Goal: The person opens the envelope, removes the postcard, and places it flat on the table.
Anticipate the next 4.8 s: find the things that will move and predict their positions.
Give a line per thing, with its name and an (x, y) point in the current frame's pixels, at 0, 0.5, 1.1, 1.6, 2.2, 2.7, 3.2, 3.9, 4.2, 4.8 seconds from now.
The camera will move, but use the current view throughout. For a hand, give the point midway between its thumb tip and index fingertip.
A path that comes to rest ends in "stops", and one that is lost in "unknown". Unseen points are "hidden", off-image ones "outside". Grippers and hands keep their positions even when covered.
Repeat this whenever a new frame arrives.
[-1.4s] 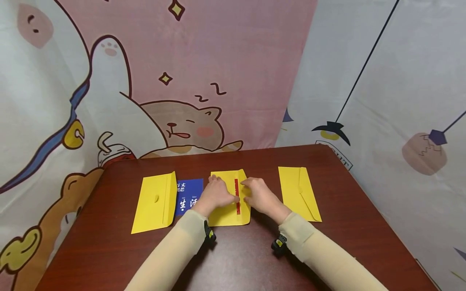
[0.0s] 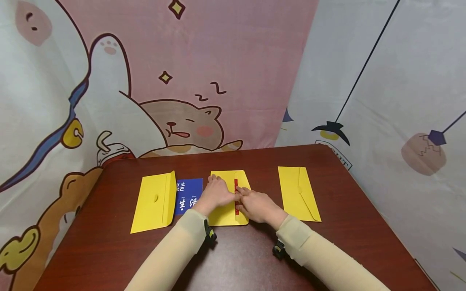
red postcard with white writing: (237, 196) (237, 196) (238, 196) (240, 196) (242, 196) (244, 196) stops

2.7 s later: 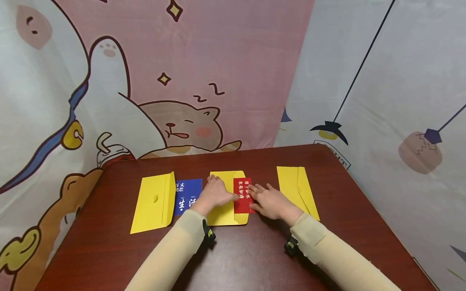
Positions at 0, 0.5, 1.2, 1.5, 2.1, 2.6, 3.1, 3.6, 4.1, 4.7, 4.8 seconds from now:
red postcard with white writing: (242, 196) (243, 193) (242, 193) (243, 193) (245, 193) (246, 194) (249, 193) (252, 191) (258, 190) (262, 189) (262, 189)
right hand: (254, 201) (254, 189) (252, 191) (253, 192) (257, 192) (259, 193) (262, 192) (266, 190) (271, 189) (276, 188) (277, 188)

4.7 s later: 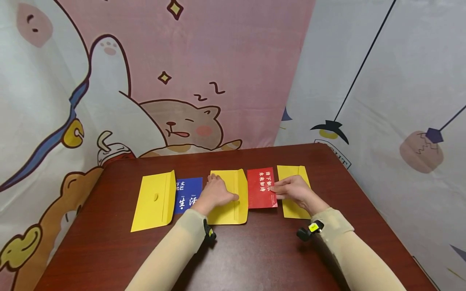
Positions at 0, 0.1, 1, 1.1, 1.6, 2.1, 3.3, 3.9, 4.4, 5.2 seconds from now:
red postcard with white writing: (262, 188) (262, 188) (265, 193) (264, 193) (261, 194) (259, 195) (262, 199) (255, 193) stops
right hand: (276, 188) (277, 187) (278, 191) (277, 191) (275, 196) (275, 196) (278, 191) (292, 182) (302, 184) (302, 189)

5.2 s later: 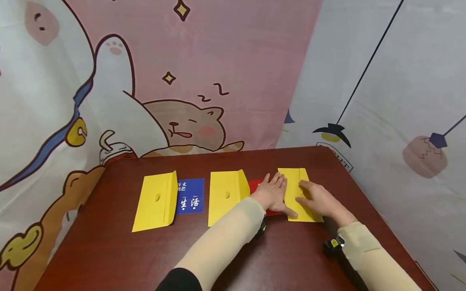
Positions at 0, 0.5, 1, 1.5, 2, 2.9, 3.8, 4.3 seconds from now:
right hand: (304, 191) (304, 192) (306, 192) (307, 191) (308, 190) (314, 187) (321, 187) (323, 189)

